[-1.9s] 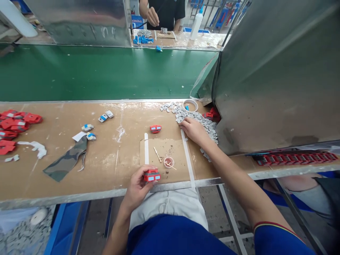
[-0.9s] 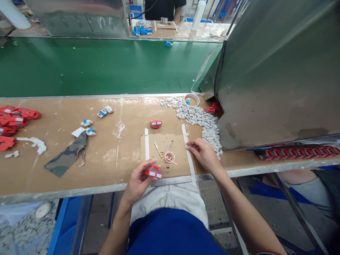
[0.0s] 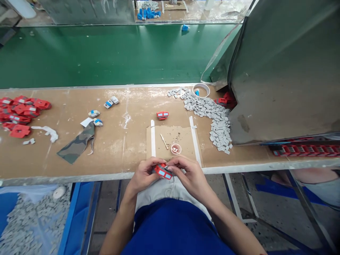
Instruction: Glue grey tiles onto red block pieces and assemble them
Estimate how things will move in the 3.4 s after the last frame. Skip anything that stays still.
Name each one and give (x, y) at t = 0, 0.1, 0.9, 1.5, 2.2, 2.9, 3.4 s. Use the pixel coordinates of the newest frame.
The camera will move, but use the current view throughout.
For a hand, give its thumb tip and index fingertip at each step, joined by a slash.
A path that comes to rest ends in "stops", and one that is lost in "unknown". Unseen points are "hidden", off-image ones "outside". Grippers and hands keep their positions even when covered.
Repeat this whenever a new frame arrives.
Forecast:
red block with blue windows: (164, 172) (163, 172) (164, 174) (166, 181) (167, 172) (167, 169) (165, 170)
small grey tile: (167, 167) (167, 167) (169, 170) (169, 177) (169, 170) stops
left hand: (165, 175)/(165, 163) (165, 175)/(166, 164) (167, 176)/(171, 170) (165, 176)/(174, 175) (167, 180)/(168, 171) (162, 173)/(164, 170) (161, 173)/(162, 171)
right hand: (168, 165)/(167, 170) (168, 166)/(167, 171) (172, 174)/(170, 180) (168, 177)/(174, 184) (169, 177)/(169, 167) (168, 174)/(166, 164) (164, 175)/(164, 169)

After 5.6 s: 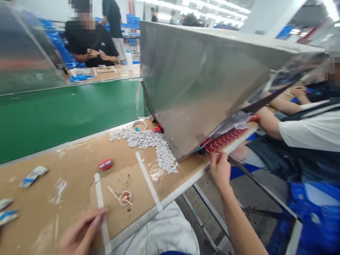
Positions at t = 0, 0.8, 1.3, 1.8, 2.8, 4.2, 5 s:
red block with blue windows: (106, 164) (75, 212) (85, 222) (105, 226) (110, 227) (108, 228) (109, 235)
thin wooden glue stick: (127, 202) (127, 202) (124, 197) (129, 196) (112, 220) (126, 202) (126, 202)
small grey tile: hidden hidden hidden hidden hidden (145, 146) (133, 198)
right hand: (210, 153)/(211, 152) (150, 195)/(148, 193) (126, 196)/(122, 200) (134, 191)/(137, 196) (115, 216)/(121, 223) (146, 148)/(144, 146) (133, 195)/(132, 198)

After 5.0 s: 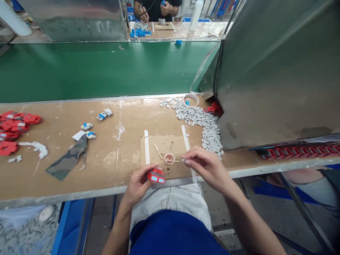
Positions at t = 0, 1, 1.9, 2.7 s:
red block with blue windows: (157, 176) (158, 181) (162, 186) (163, 178)
small grey tile: (184, 160) (163, 174) (166, 181) (164, 177)
left hand: (156, 178)/(158, 165) (157, 179)/(163, 173) (160, 185)/(167, 182) (159, 186)/(160, 179)
right hand: (185, 158)/(182, 159) (165, 175)/(167, 185) (162, 183)/(168, 188) (163, 183)/(161, 172)

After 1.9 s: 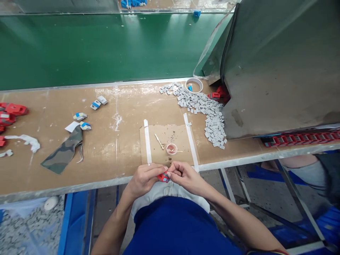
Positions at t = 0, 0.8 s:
red block with blue windows: (164, 176) (166, 169)
left hand: (162, 175)/(170, 172) (161, 177)/(162, 169)
right hand: (165, 174)/(171, 178) (165, 174)/(163, 163)

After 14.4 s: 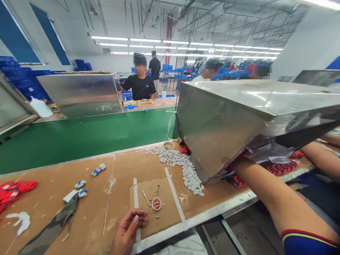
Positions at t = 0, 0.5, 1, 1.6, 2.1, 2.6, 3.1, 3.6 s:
handful of red blocks: hidden hidden (323, 208) (128, 176) (121, 181) (128, 174) stops
red block with blue windows: hidden hidden hidden hidden hidden (143, 229) (150, 234) (148, 225)

